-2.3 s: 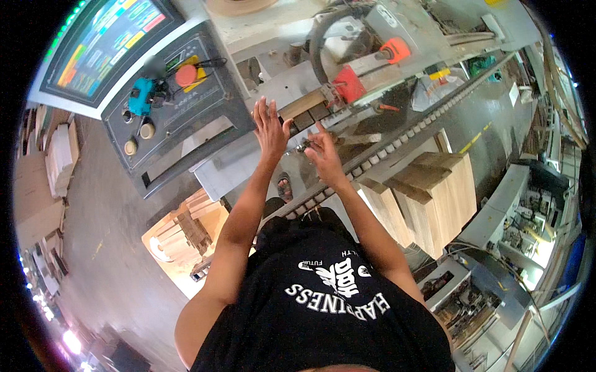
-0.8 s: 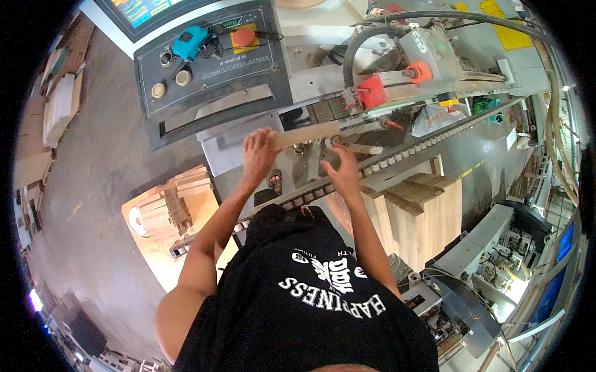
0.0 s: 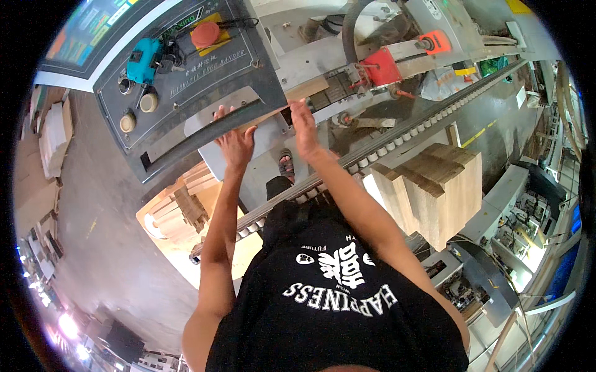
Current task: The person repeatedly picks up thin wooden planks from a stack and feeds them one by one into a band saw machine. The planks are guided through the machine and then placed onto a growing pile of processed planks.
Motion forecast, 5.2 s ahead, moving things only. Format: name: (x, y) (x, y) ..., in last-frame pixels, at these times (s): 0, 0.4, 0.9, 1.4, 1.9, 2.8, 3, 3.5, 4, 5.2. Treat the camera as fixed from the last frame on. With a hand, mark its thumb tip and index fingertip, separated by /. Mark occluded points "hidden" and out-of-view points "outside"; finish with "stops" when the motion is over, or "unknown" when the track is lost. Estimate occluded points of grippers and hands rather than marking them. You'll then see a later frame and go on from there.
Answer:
thin wooden plank: (282, 102) (306, 88) (328, 76) hidden hidden hidden hidden hidden hidden hidden
thin wooden plank: hidden hidden (393, 179) (403, 193) (331, 138) (276, 103) (291, 96) (322, 81) hidden hidden
thin wooden plank: hidden hidden hidden hidden hidden hidden hidden hidden (388, 179) (284, 115)
left hand: (256, 126)/(232, 108) (288, 106)/(272, 84) (329, 83)/(313, 57) (339, 155)/(337, 134) (312, 153)/(308, 133) (244, 132)/(221, 116) (261, 122)/(244, 106) (305, 98)/(297, 76) (317, 95)/(309, 77) (266, 138)/(255, 121)
right hand: (297, 109)/(288, 103) (330, 88)/(324, 84) (383, 185)/(397, 168) (402, 208)/(412, 196) (345, 156)/(346, 137) (285, 114)/(283, 100) (305, 102)/(299, 91) (316, 110)/(317, 99) (385, 202)/(400, 183) (303, 143)/(310, 121)

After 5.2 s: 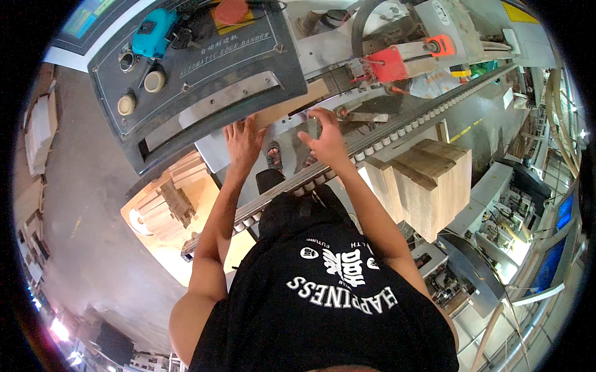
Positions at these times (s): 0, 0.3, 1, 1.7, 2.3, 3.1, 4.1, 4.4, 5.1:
thin wooden plank: (284, 106) (281, 97) (276, 98) (324, 72) hidden hidden hidden hidden hidden
thin wooden plank: hidden hidden hidden hidden (383, 188) (353, 169) (281, 91) (300, 85) (331, 73)
left hand: (264, 128)/(254, 111) (260, 113)/(254, 98) (248, 118)/(240, 100) (317, 81)/(310, 62) (302, 132)/(296, 117) (336, 173)/(339, 153) (243, 122)/(212, 111) (269, 112)/(237, 93) (330, 81)/(308, 56)
right hand: (303, 134)/(311, 112) (291, 100)/(294, 97) (307, 96)/(302, 89) (329, 125)/(332, 113) (376, 198)/(391, 187) (368, 187)/(371, 176) (296, 106)/(296, 88) (318, 98)/(317, 83) (355, 165)/(368, 151)

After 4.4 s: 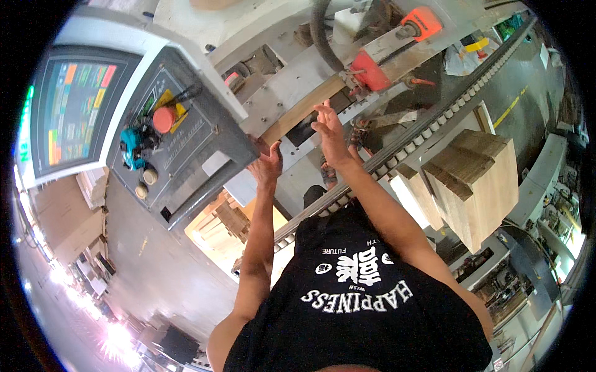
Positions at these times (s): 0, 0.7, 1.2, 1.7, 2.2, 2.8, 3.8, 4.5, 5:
thin wooden plank: (300, 112) (330, 88) hidden hidden hidden hidden hidden hidden hidden
thin wooden plank: hidden hidden (423, 181) (363, 162) (302, 124) (292, 118) (330, 85) hidden hidden
thin wooden plank: hidden hidden hidden hidden hidden hidden (428, 204) (424, 189) (342, 170)
left hand: (281, 143)/(246, 133) (333, 96)/(300, 78) (339, 149)/(325, 133) (353, 173)/(352, 151) (289, 144)/(269, 133) (269, 151)/(237, 141) (329, 94)/(302, 74) (338, 172)/(331, 159) (327, 165)/(328, 150)
right hand: (314, 125)/(315, 106) (379, 180)/(391, 163) (424, 201)/(434, 185) (372, 170)/(372, 153) (316, 142)/(321, 129) (297, 128)/(296, 115) (379, 173)/(392, 161) (428, 194)/(433, 182) (351, 170)/(347, 151)

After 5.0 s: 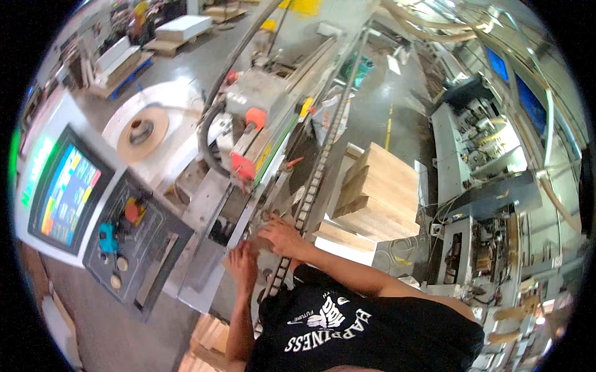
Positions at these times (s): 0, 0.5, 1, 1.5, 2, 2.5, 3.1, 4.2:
thin wooden plank: (261, 244) (212, 226) (211, 225) (219, 208) (229, 196) hidden hidden hidden
thin wooden plank: hidden hidden hidden hidden (348, 237) (341, 237) (303, 236) (209, 232)
left hand: (255, 254)/(248, 242) (217, 243)/(204, 238) (210, 260)/(185, 260) (216, 236)/(198, 225) (229, 207)/(213, 196) (240, 254)/(228, 244) (303, 242)/(298, 223) (207, 263)/(183, 261)
right hand: (272, 246)/(260, 234) (227, 236)/(227, 226) (216, 239)/(213, 228) (228, 212)/(228, 202) (289, 234)/(291, 223) (345, 247)/(345, 230) (312, 240)/(303, 228) (215, 240)/(212, 229)

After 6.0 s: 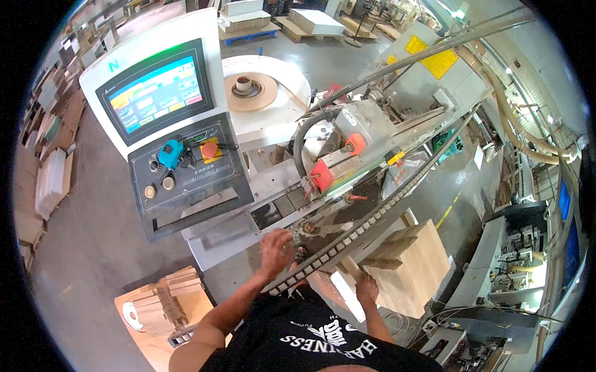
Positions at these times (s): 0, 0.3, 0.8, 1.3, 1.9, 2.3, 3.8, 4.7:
thin wooden plank: (354, 271) (335, 263) (269, 219) (253, 214) (266, 206) (274, 202) hidden hidden
thin wooden plank: hidden hidden hidden hidden hidden hidden (347, 265) (262, 208)
left hand: (292, 247)/(289, 234) (325, 270)/(328, 254) (254, 235)/(245, 222) (232, 234)/(215, 223) (238, 230)/(216, 215) (262, 219)/(249, 200) (333, 276)/(340, 259) (251, 222)/(238, 208)
right hand: (355, 286)/(364, 272) (338, 270)/(344, 254) (295, 248)/(302, 233) (254, 231)/(262, 220) (261, 216)/(265, 208) (287, 205)/(289, 201) (349, 274)/(351, 261) (269, 216)/(271, 209)

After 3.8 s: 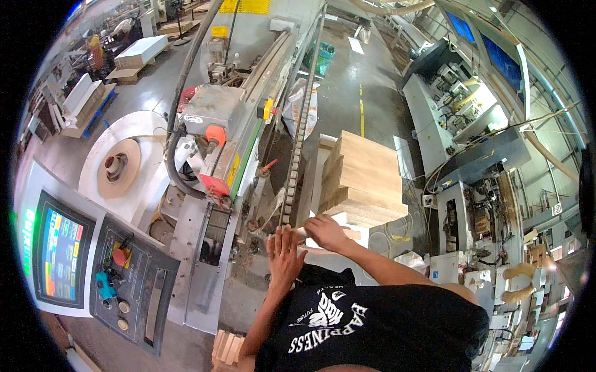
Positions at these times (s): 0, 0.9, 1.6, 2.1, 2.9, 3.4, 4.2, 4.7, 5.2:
thin wooden plank: (303, 231) (202, 248) (207, 238) (211, 221) hidden hidden hidden hidden hidden
thin wooden plank: hidden hidden hidden hidden (329, 231) (304, 236) (203, 254) (200, 251) (205, 237)
left hand: (301, 250)/(291, 233) (207, 266)/(188, 266) (209, 277)/(203, 265) (214, 238)/(209, 226) (236, 271)/(223, 265) (299, 252)/(289, 235) (209, 271)/(192, 272) (203, 287)/(182, 287) (213, 263)/(193, 255)
right hand: (312, 235)/(304, 224) (211, 251)/(210, 243) (212, 241)/(210, 233) (230, 240)/(226, 223) (330, 238)/(329, 226) (314, 237)/(304, 225) (211, 255)/(210, 247) (209, 256)/(205, 247) (216, 229)/(215, 223)

